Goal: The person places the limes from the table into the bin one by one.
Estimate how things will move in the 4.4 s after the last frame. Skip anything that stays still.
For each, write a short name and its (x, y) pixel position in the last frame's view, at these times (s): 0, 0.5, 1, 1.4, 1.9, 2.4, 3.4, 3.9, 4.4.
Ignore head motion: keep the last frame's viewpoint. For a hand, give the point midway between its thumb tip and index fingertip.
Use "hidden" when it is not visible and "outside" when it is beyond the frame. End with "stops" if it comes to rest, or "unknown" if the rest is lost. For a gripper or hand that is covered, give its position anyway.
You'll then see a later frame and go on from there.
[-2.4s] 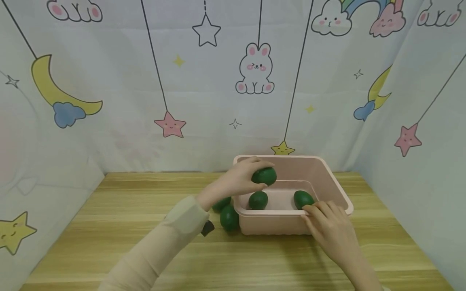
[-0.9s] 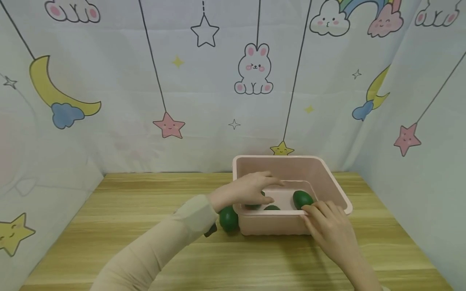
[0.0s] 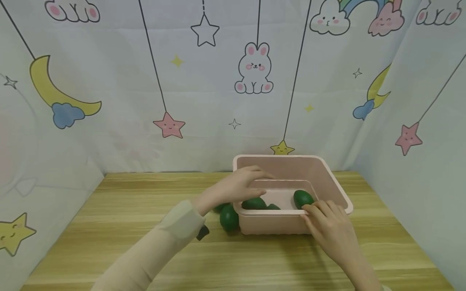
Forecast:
left hand: (265, 185) (258, 182) (250, 183) (240, 182) (231, 182) (224, 183) (219, 185) (218, 190) (218, 193)

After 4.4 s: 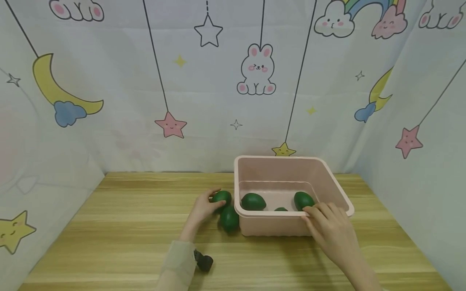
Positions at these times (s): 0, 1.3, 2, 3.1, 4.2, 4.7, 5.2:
green lime: (221, 200) (221, 201) (219, 197) (216, 190) (216, 181) (219, 179) (218, 175)
left hand: (219, 193) (220, 194) (216, 191) (214, 184) (218, 177) (220, 174) (219, 170)

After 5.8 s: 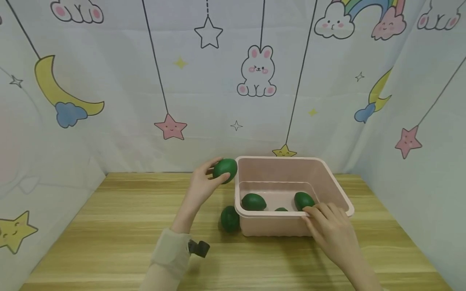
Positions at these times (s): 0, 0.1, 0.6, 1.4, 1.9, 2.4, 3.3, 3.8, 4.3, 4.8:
green lime: (225, 171) (227, 170) (238, 168) (254, 170) (263, 174) (270, 179) (280, 186) (285, 190) (277, 192) (269, 194)
left hand: (223, 165) (225, 165) (237, 164) (253, 167) (263, 171) (270, 175) (281, 184) (285, 189) (283, 190) (281, 191)

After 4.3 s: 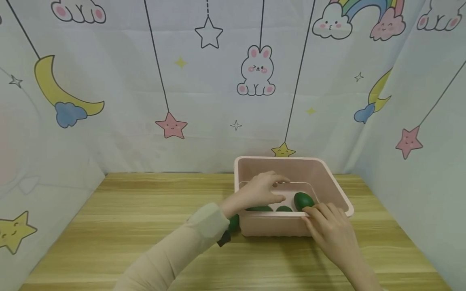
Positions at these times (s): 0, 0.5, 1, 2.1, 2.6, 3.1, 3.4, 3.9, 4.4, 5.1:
green lime: (276, 192) (267, 194) (259, 195) stops
left hand: (283, 190) (280, 191) (274, 191) (263, 194) (256, 200) (241, 200) (235, 202) (223, 198) (224, 201) (228, 203)

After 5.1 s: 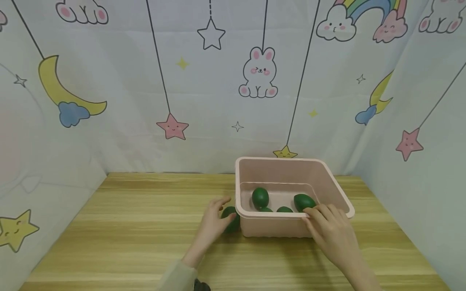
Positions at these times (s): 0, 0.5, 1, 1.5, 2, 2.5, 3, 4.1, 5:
green lime: (231, 219) (231, 218) (231, 217) (230, 217) (224, 215) (218, 205) (215, 195) (215, 182) (238, 178)
left hand: (229, 204) (230, 210) (230, 213) (229, 214) (225, 211) (220, 202) (218, 191) (217, 178) (237, 172)

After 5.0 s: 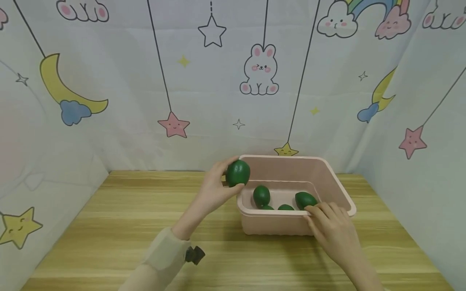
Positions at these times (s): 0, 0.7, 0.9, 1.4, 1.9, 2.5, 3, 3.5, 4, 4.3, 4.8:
green lime: (237, 174) (255, 171) (258, 171) (267, 170) (274, 169) (280, 167) (285, 170) (292, 173) (291, 197) stops
left hand: (237, 170) (254, 168) (258, 167) (266, 166) (273, 165) (280, 164) (286, 167) (291, 170) (292, 174) (291, 176) (288, 179)

